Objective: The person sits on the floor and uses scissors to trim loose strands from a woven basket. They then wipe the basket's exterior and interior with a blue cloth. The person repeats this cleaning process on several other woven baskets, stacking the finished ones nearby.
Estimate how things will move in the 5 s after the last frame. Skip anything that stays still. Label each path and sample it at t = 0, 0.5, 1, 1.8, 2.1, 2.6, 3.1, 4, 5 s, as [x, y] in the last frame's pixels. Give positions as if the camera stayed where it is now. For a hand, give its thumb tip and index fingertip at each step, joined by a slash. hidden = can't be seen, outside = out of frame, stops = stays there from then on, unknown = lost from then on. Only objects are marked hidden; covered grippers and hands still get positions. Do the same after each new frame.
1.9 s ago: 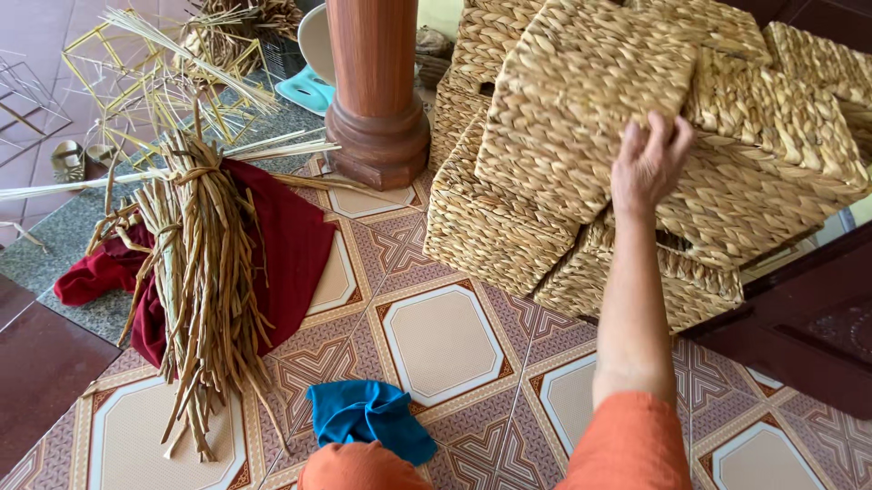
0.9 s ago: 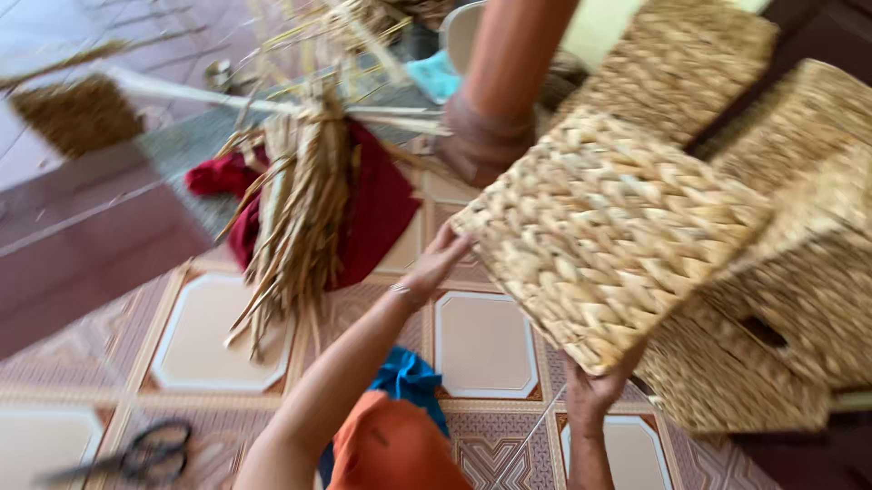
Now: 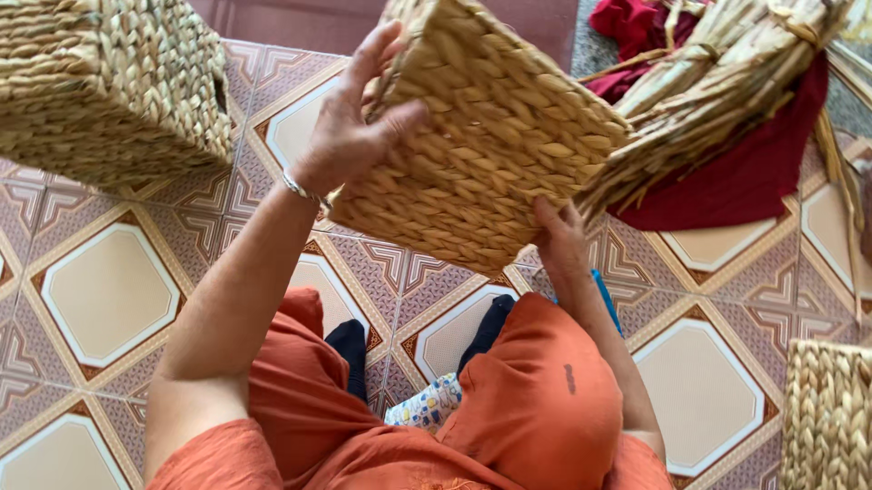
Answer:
small woven basket: [474, 143] [545, 139] [419, 177] [373, 145] [433, 154] [426, 163] [433, 181] [441, 172] [418, 150]
black scissors: [392, 195] [385, 188] [223, 262] [170, 283] stops
blue cloth: [605, 299] [605, 299] [605, 299] [562, 297] [611, 242] [440, 213] [503, 123] [304, 207] [549, 149]
left hand: [410, 101]/[381, 21] [434, 227]/[427, 189] [295, 260]/[276, 236] [304, 170]/[300, 176] [397, 211]/[377, 214] [402, 238]/[386, 225] [412, 239]/[388, 234] [418, 245]/[400, 236] [431, 245]/[379, 198]
right hand: [547, 202]/[543, 189] [604, 194]/[603, 175] [499, 190]/[494, 191] [554, 319]/[571, 281] [633, 240]/[647, 220] [439, 243]/[437, 199] [514, 131]/[511, 103] [333, 203]/[311, 197] [551, 165]/[560, 131]

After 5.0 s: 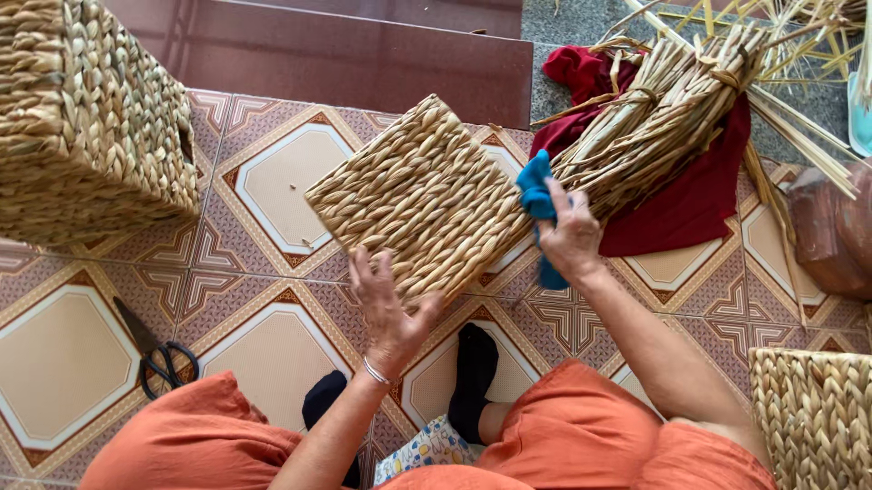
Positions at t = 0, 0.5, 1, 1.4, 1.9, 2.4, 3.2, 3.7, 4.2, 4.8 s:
small woven basket: [420, 204] [394, 246] [348, 253] [339, 258] [348, 239] [404, 248] [381, 250] [375, 255] [410, 217] [428, 182]
blue cloth: [540, 197] [486, 296] [469, 216] [400, 347] [482, 234] [510, 192] [476, 256] [481, 249] [517, 230] [439, 227]
left hand: [435, 294]/[383, 251] [353, 308]/[333, 242] [415, 331]/[388, 263] [310, 297]/[282, 268] [298, 264]/[233, 246] [354, 218]/[308, 187] [324, 217]/[285, 178] [276, 172]/[280, 168] [375, 250]/[369, 222] [381, 254]/[384, 215]
right hand: [542, 211]/[548, 180] [482, 308]/[471, 276] [466, 244]/[463, 212] [430, 368]/[398, 362] [489, 221]/[492, 189] [505, 213]/[518, 168] [486, 287]/[488, 245] [479, 243]/[485, 210] [516, 205]/[528, 175] [464, 250]/[447, 227]

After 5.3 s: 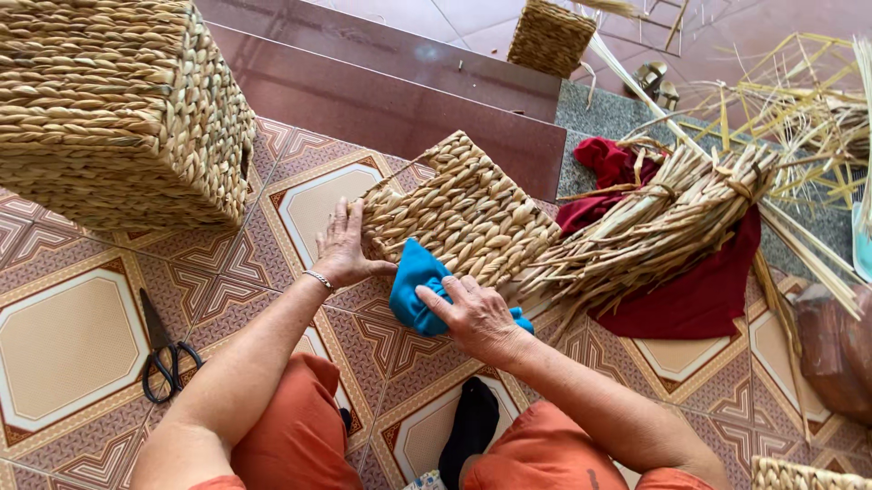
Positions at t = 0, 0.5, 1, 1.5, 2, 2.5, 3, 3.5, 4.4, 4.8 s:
small woven basket: [456, 218] [453, 233] [439, 238] [432, 266] stops
blue cloth: [422, 289] [461, 186] [531, 190] [489, 194] [500, 224] [518, 268] [516, 238] [499, 281] [483, 195] [487, 182]
left hand: [396, 272]/[361, 197] [367, 258]/[370, 197] [373, 247]/[372, 196] [477, 240]/[458, 195] [443, 224]/[440, 207] [494, 261]/[487, 215] [453, 202]/[456, 198] [475, 235]/[483, 202] [420, 164]/[468, 154] [427, 178]/[478, 168]
right hand: [452, 300]/[435, 277] [471, 209]/[464, 196] [538, 185]/[544, 152] [518, 181]/[526, 158] [569, 192]/[564, 197] [582, 215]/[573, 214] [561, 263]/[557, 242] [574, 231]/[544, 224] [578, 222]/[571, 190] [564, 222]/[495, 215]

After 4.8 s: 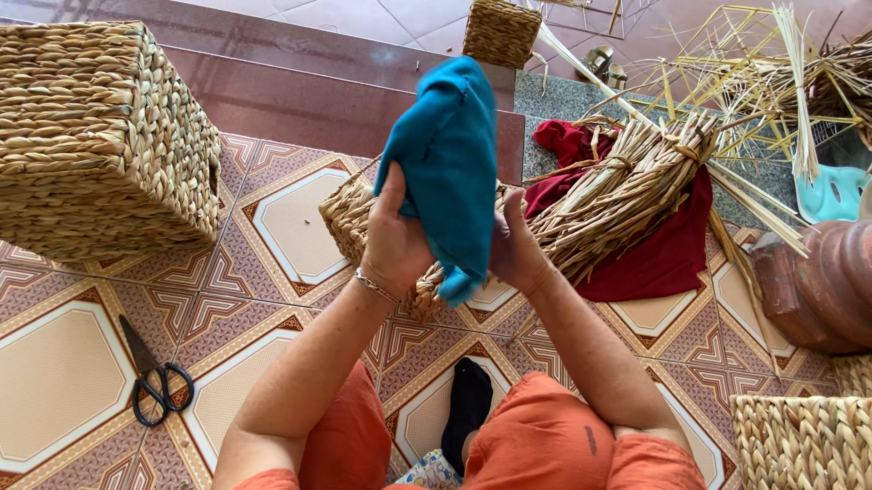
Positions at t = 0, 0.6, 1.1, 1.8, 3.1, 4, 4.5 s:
small woven basket: [395, 231] [395, 231] [395, 231] [437, 200] [438, 196] [449, 219] [422, 258]
blue cloth: [447, 166] [477, 209] [452, 211] [402, 247] [389, 246] [559, 205] [450, 282]
left hand: [390, 165]/[436, 152] [445, 211]/[433, 183] [437, 211]/[438, 191] [365, 216]/[339, 187] [354, 205]/[365, 220] [360, 199]/[353, 213] [371, 197]/[362, 196]
right hand: [521, 195]/[460, 200] [501, 197]/[491, 178] [453, 215]/[475, 169] [433, 247]/[417, 238] [422, 256]/[405, 249] [556, 211]/[559, 185] [493, 292]/[463, 274]

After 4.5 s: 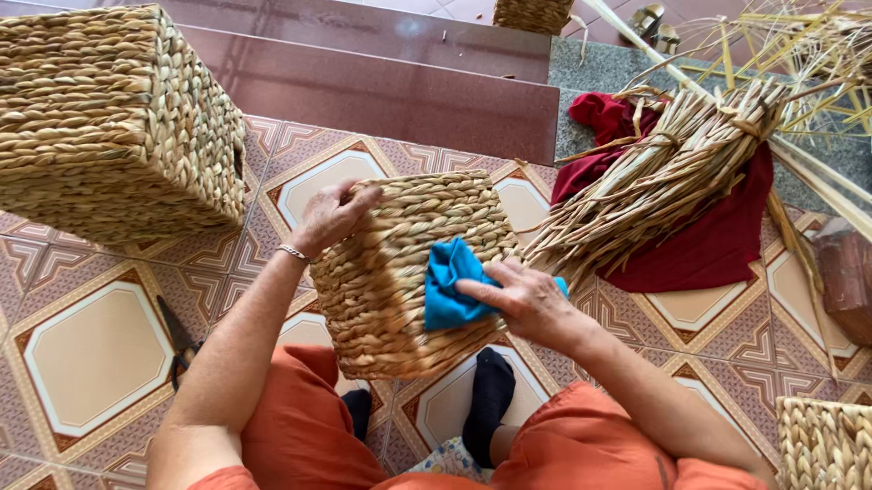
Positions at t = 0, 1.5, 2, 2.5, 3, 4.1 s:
small woven basket: [411, 272] [409, 294] [401, 305] [387, 222] [394, 228] [383, 250]
blue cloth: [456, 283] [464, 208] [435, 246] [492, 208] [491, 164] [465, 202]
left hand: [374, 192]/[367, 188] [349, 210]/[352, 230] [352, 231]/[349, 249] [348, 199]/[344, 232] [366, 195]/[358, 229] [315, 194]/[311, 197]
right hand: [503, 294]/[469, 276] [483, 233]/[475, 214] [457, 285]/[436, 250] [493, 243]/[477, 218] [487, 198]/[492, 170] [467, 220]/[456, 185]

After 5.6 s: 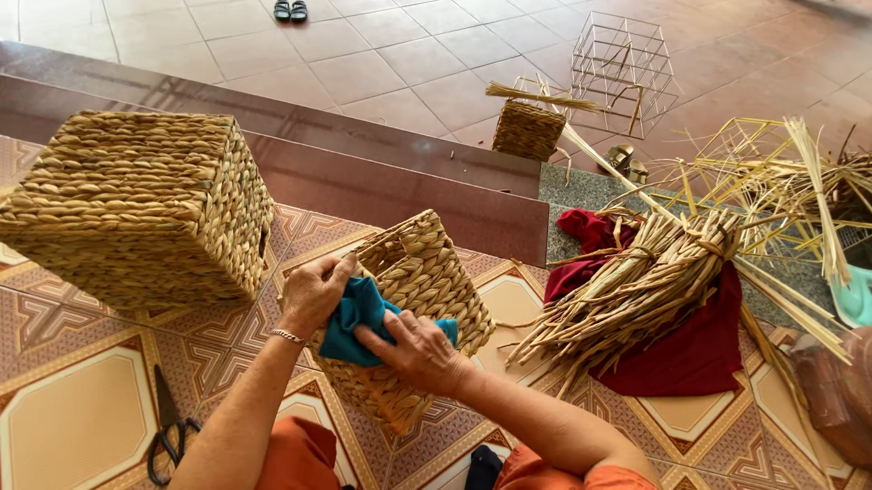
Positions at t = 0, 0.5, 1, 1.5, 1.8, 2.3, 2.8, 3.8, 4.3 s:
small woven basket: [402, 310] [392, 322] [378, 298] [376, 298] [391, 323] [347, 343] [390, 312] [380, 300] [373, 309]
blue cloth: [361, 321] [380, 272] [449, 250] [467, 266] [479, 287] [393, 313] [444, 254] [396, 332] [389, 385]
left hand: [348, 261]/[345, 269] [335, 251]/[341, 272] [324, 247]/[315, 274] [307, 252]/[301, 278] [335, 278]/[330, 291] [358, 268]/[341, 280] [343, 274]/[345, 293] [303, 263]/[302, 293] [292, 264]/[294, 289]
right hand: [390, 341]/[370, 327] [403, 309]/[385, 281] [459, 287]/[446, 256] [479, 294]/[466, 271] [475, 293]/[473, 260] [426, 343]/[405, 318] [452, 286]/[447, 257] [420, 343]/[405, 330] [423, 397]/[397, 387]

